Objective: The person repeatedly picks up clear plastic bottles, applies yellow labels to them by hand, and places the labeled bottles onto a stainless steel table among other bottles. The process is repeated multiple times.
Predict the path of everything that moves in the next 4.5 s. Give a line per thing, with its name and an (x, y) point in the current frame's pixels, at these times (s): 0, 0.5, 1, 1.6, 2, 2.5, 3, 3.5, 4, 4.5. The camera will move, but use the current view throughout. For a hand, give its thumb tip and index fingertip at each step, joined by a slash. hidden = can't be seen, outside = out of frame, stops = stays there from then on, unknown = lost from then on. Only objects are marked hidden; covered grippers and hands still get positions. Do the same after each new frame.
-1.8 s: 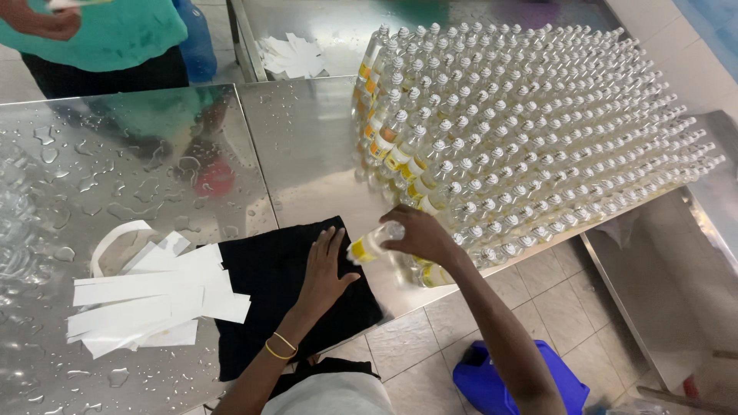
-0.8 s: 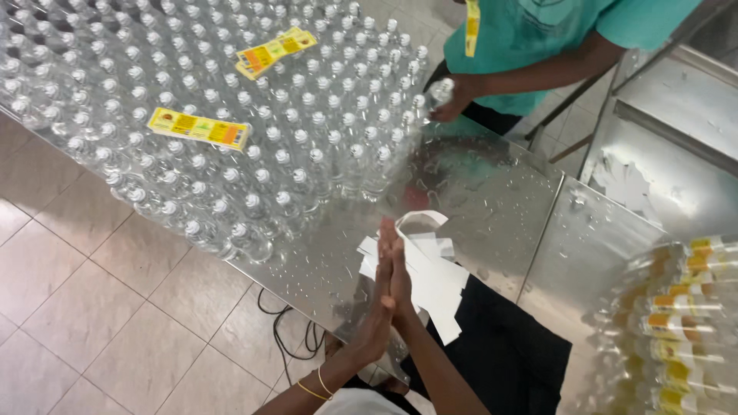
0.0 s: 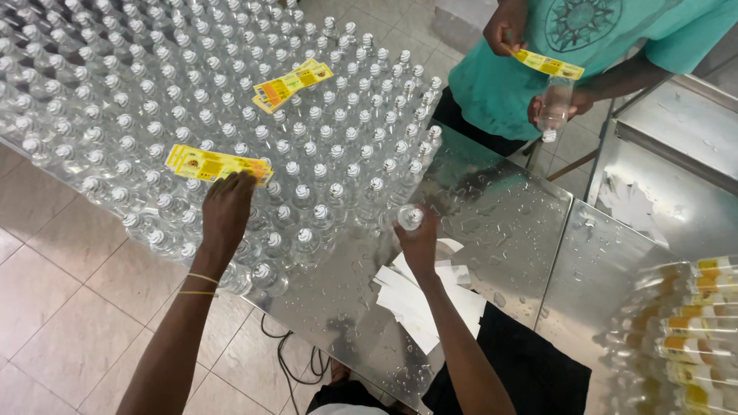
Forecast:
clear plastic bottle: (406, 220) (488, 391) (502, 402) stops
yellow bottle label: (221, 166) (330, 206) (502, 358) (576, 394) (573, 399) (561, 396) (541, 390) (541, 386) (550, 400) outside
left hand: (253, 186)/(256, 176) (314, 197)/(297, 181) (508, 334)/(510, 314) (537, 381)/(529, 358) (549, 399)/(542, 367) (526, 381)/(513, 353) (540, 370)/(531, 339) (498, 365)/(495, 353) outside/(564, 384) (535, 389)/(540, 385)
right hand: (393, 224)/(419, 204) (495, 353)/(514, 342) (546, 365)/(553, 335) outside (560, 411)/(581, 384) (585, 405)/(575, 404) outside/(596, 400) (591, 400)/(578, 393) (555, 406)/(549, 398) (542, 400)/(534, 392)

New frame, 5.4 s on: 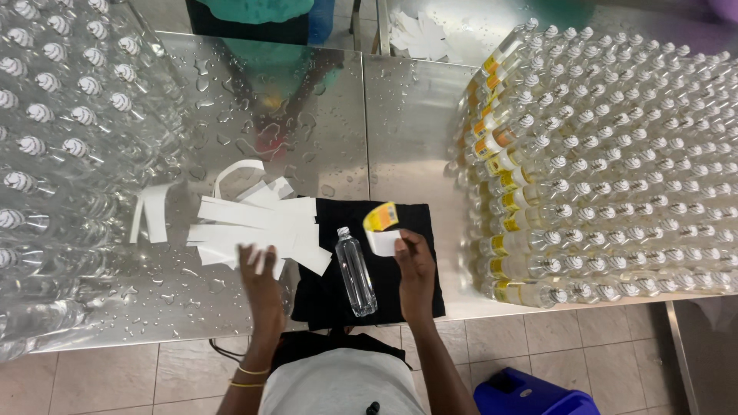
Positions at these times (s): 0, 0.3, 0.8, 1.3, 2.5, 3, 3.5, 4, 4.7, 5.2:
clear plastic bottle: (355, 274) (355, 274) (355, 274) (355, 274) (355, 259) (332, 268) (386, 253) (407, 271) (518, 210) hidden
yellow bottle label: (382, 227) (339, 248) (360, 276) (357, 292) (370, 285) (354, 291) (361, 260) (383, 269) (509, 205) hidden
left hand: (273, 244)/(243, 246) (351, 285)/(335, 251) (345, 285)/(343, 282) (344, 295)/(338, 302) (340, 285)/(325, 275) (352, 272)/(335, 259) (356, 297)/(343, 254) (387, 281)/(387, 250) (295, 291)/(282, 266) (164, 284)/(185, 228)
right hand: (402, 241)/(396, 235) (349, 275)/(344, 252) (382, 273)/(376, 272) (375, 289)/(375, 288) (368, 297)/(390, 270) (345, 300)/(358, 264) (341, 278)/(361, 242) (415, 288)/(419, 248) (510, 218)/(501, 201) (182, 245)/(168, 213)

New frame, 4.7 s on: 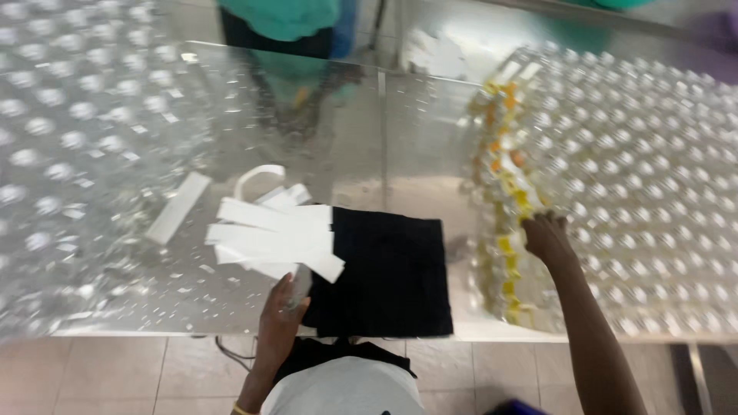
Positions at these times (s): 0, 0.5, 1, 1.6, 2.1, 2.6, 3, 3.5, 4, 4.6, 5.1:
clear plastic bottle: hidden hidden (157, 151) (197, 186) (359, 279) stops
yellow bottle label: hidden outside outside outside outside (333, 263) (389, 273) (364, 258) (361, 280) (358, 282) (332, 248)
left hand: (304, 298)/(293, 272) (183, 281)/(205, 229) outside outside outside (327, 234)/(321, 214) (358, 252)/(362, 238) (347, 253)/(354, 249) (340, 259)/(344, 252) (352, 269)/(355, 265) (309, 239)/(303, 238)
right hand: (522, 239)/(514, 221) (202, 245)/(191, 214) (135, 178)/(133, 131) (203, 195)/(236, 162) (340, 258)/(356, 240) (354, 243)/(363, 218) (375, 250)/(389, 223) (355, 265)/(366, 240) (373, 245)/(369, 238) (373, 256)/(356, 253) (412, 267)/(403, 264)

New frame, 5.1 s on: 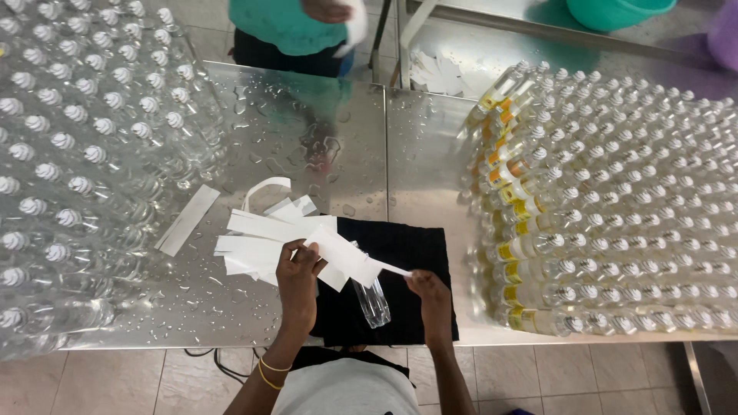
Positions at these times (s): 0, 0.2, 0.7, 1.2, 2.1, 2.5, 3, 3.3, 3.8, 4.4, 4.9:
yellow bottle label: (343, 256) (337, 268) (357, 279) (374, 291) (371, 258) (429, 245) (347, 287) (363, 285) (369, 301) (368, 306) (369, 307)
white label backing strip: hidden hidden hidden hidden (277, 257) (261, 242) (270, 261) stops
left hand: (317, 249)/(311, 248) (325, 247)/(319, 244) (345, 264)/(338, 243) (362, 278)/(367, 265) (300, 244)/(309, 251) (261, 235)/(247, 224) (327, 266)/(349, 269) (354, 282)/(354, 280) (362, 308)/(353, 311) (358, 312)/(348, 316) (357, 314)/(349, 318)
right hand: (417, 275)/(408, 272) (415, 270)/(412, 260) (382, 261)/(386, 256) (371, 278)/(377, 274) (406, 264)/(412, 264) (451, 253)/(456, 253) (393, 308)/(384, 299) (422, 279)/(421, 264) (391, 299)/(396, 307) stops

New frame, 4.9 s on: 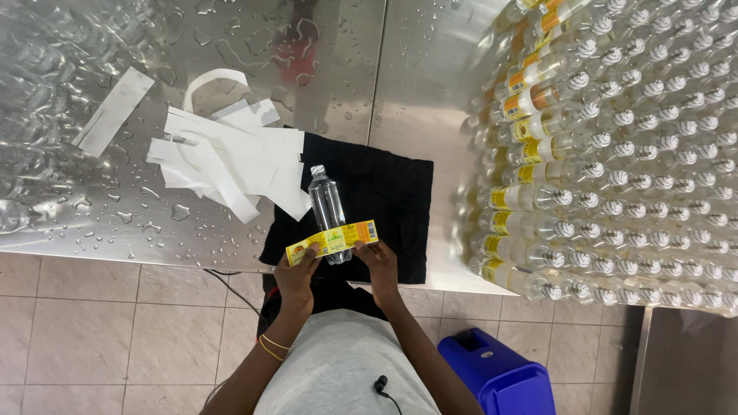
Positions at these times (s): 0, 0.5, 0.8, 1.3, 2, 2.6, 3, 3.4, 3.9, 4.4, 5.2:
clear plastic bottle: (330, 216) (329, 212) (321, 216) (302, 219) (374, 208) (422, 211) (526, 162) (514, 162) hidden hidden hidden
yellow bottle label: (332, 241) (333, 238) (341, 242) (333, 229) (338, 200) (387, 208) (502, 168) hidden hidden hidden hidden
clear plastic bottle: hidden hidden hidden hidden hidden hidden hidden hidden hidden outside (95, 12)
left hand: (318, 246)/(311, 248) (323, 242)/(311, 242) (317, 239)/(299, 223) (326, 226)/(298, 196) (331, 252)/(319, 202) (392, 215)/(392, 187) (391, 215)/(377, 163) (323, 207)/(323, 176) (129, 256)/(133, 158) outside outside
right hand: (353, 240)/(355, 245) (333, 250)/(353, 242) (338, 262)/(365, 233) (322, 254)/(342, 218) (318, 222)/(352, 179) (415, 236)/(436, 183) (509, 170)/(530, 146) (492, 169)/(496, 146) (230, 173)/(197, 138) outside (115, 23)/outside

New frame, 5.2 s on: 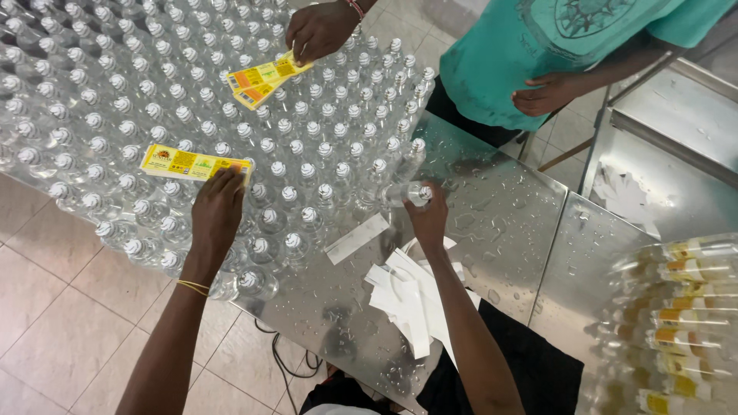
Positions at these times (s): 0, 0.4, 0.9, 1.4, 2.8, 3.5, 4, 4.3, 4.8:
clear plastic bottle: (406, 195) (496, 293) (504, 401) outside stops
yellow bottle label: (197, 165) (201, 171) (492, 316) (616, 406) (539, 379) (563, 403) outside outside (577, 395)
left hand: (244, 187)/(245, 175) (213, 169)/(214, 161) (448, 291)/(438, 266) (550, 369)/(547, 357) (494, 332)/(487, 329) (499, 376)/(492, 357) outside/(552, 384) (509, 378)/(515, 384) (389, 276)/(382, 271)
right hand: (404, 198)/(424, 179) (509, 286)/(547, 271) (491, 363)/(508, 346) (566, 390)/(590, 373) outside/(554, 414) (568, 393)/(568, 382) (556, 405)/(565, 397) (536, 401)/(543, 387) (587, 410)/(577, 391)

